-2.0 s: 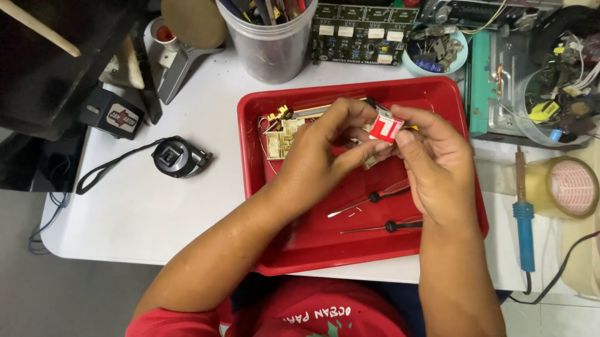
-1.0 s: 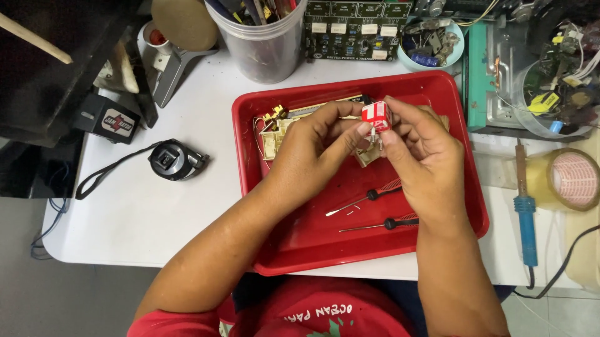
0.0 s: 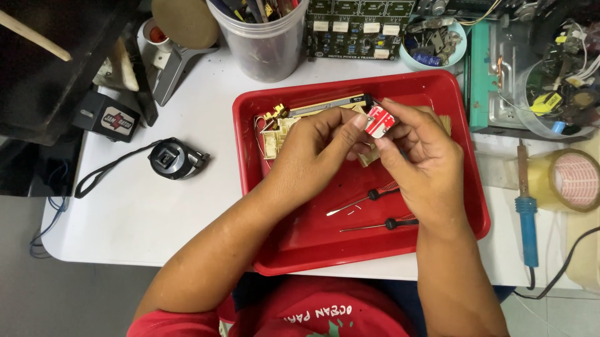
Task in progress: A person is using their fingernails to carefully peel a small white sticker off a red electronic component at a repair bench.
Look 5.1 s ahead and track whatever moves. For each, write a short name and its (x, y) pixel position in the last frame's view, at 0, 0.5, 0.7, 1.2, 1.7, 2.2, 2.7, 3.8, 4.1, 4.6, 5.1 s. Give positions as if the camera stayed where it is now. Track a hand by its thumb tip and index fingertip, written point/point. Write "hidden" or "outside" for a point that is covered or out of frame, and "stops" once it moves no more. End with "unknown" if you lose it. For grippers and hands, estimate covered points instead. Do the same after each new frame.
white USB charger wrapped in red tape: (379, 122) (378, 128) (379, 130) (381, 129) (379, 127) (372, 132) (370, 135) (370, 136) (369, 135) (371, 132) (379, 128)
left hand: (362, 119)/(375, 132) (360, 120)/(370, 152) (360, 125)/(364, 146) (361, 126)/(371, 134) (362, 122)/(364, 149) (358, 119)/(368, 149) (359, 123)/(365, 156) (359, 124)/(357, 158) (359, 124)/(365, 155) (357, 124)/(365, 149) (363, 129)/(367, 120)
right hand: (379, 139)/(385, 102) (372, 144)/(387, 115) (374, 142)/(382, 116) (373, 141)/(383, 113) (371, 139)/(381, 110) (366, 141)/(376, 112) (364, 142)/(373, 116) (363, 143)/(372, 117) (363, 141)/(372, 115) (363, 140)/(376, 107) (372, 141)/(383, 116)

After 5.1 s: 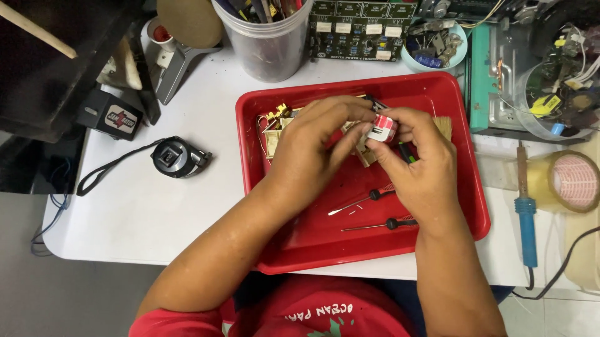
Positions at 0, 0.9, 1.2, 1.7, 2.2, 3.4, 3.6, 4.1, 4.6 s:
left hand: (367, 128)/(371, 119) (386, 150)/(377, 125) (384, 150)/(379, 119) (380, 144)/(381, 116) (374, 140)/(376, 114) (375, 137)/(384, 111) (374, 133)/(387, 112) (367, 122)/(384, 126) (368, 120)/(373, 143)
right hand: (375, 141)/(386, 116) (375, 137)/(393, 123) (378, 138)/(398, 115) (384, 136)/(401, 113) (382, 137)/(399, 114) (383, 142)/(397, 106) (385, 143)/(397, 106) (381, 144)/(395, 104) (379, 146)/(392, 110)

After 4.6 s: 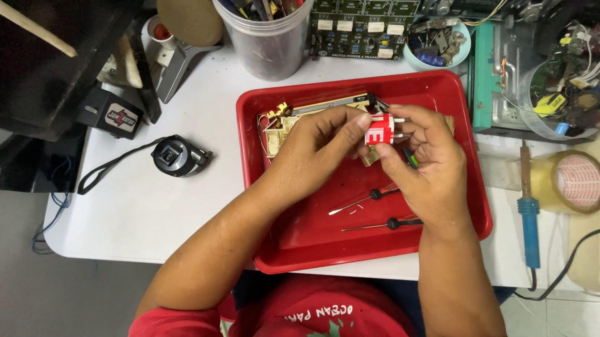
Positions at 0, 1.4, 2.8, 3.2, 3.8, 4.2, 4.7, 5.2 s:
left hand: (369, 119)/(374, 142) (366, 115)/(361, 157) (378, 132)/(386, 154) (372, 127)/(387, 143) (371, 130)/(382, 112) (372, 129)/(380, 115) stops
right hand: (380, 145)/(393, 108) (382, 149)/(382, 111) (403, 132)/(390, 119) (408, 129)/(391, 118) (392, 136)/(392, 121) (384, 140)/(388, 126) (380, 141)/(395, 130) (382, 141)/(396, 128)

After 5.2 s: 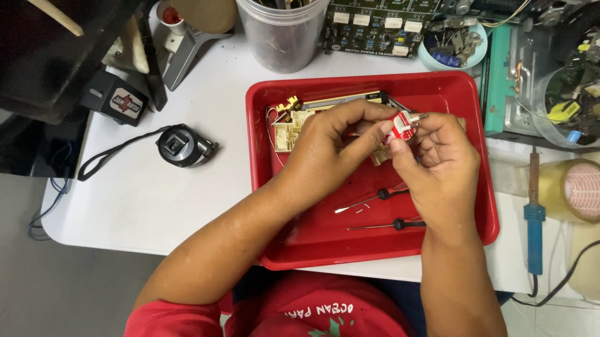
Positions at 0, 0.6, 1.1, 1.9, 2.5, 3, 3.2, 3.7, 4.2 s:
white USB charger wrapped in red tape: (400, 126) (399, 128) (400, 130) (389, 129) (388, 130) (388, 131) (388, 131) (389, 130) (402, 126)
left hand: (390, 128)/(397, 116) (383, 126)/(398, 119) (390, 127)/(396, 123) (391, 129)/(393, 125) (390, 131)/(393, 126) (386, 131)/(392, 129) (386, 131)/(392, 128) (392, 132)/(391, 127) (387, 128)/(387, 123)
right hand: (395, 140)/(411, 127) (394, 142)/(410, 128) (401, 138)/(396, 129) (396, 143)/(401, 129) (396, 143)/(401, 128) (394, 144)/(399, 130) (394, 144)/(400, 129) (396, 144)/(401, 128) (395, 138)/(409, 124)

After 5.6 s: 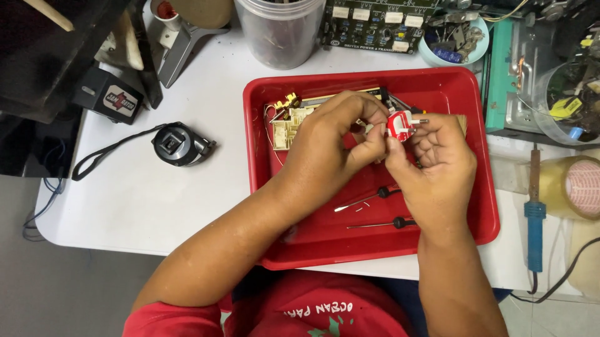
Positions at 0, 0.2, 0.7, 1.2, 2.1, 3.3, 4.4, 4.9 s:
left hand: (379, 128)/(379, 128) (390, 126)/(391, 125) (389, 125)/(389, 125) (393, 127)/(390, 124) (389, 127)/(395, 120) (381, 139)/(376, 136) (374, 118)/(387, 122) (387, 123)/(394, 121)
right hand: (387, 141)/(408, 124) (396, 138)/(411, 121) (392, 140)/(407, 123) (393, 140)/(410, 124) (393, 137)/(414, 122) (398, 136)/(405, 101) (415, 136)/(415, 110) (401, 135)/(423, 109)

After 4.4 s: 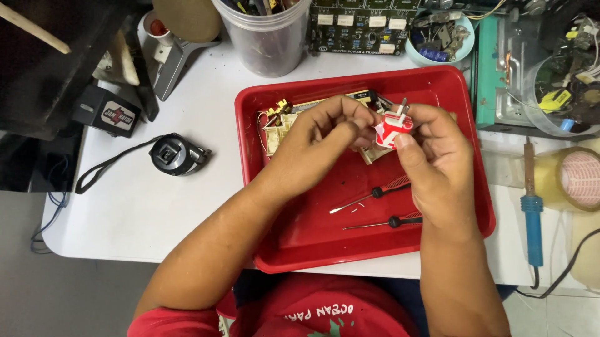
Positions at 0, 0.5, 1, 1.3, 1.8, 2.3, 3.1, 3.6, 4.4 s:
left hand: (360, 121)/(373, 124) (372, 125)/(379, 122) (372, 132)/(369, 136) (370, 134)/(371, 137) (373, 139)/(378, 140) (365, 133)/(370, 135) (371, 139)/(372, 142) (373, 144)/(374, 148) (392, 151)/(375, 136)
right hand: (401, 136)/(402, 110) (388, 136)/(408, 110) (394, 134)/(398, 103) (401, 131)/(395, 100) (418, 127)/(393, 101) (396, 131)/(408, 103) (414, 126)/(405, 100) (421, 128)/(407, 102) (410, 131)/(408, 101)

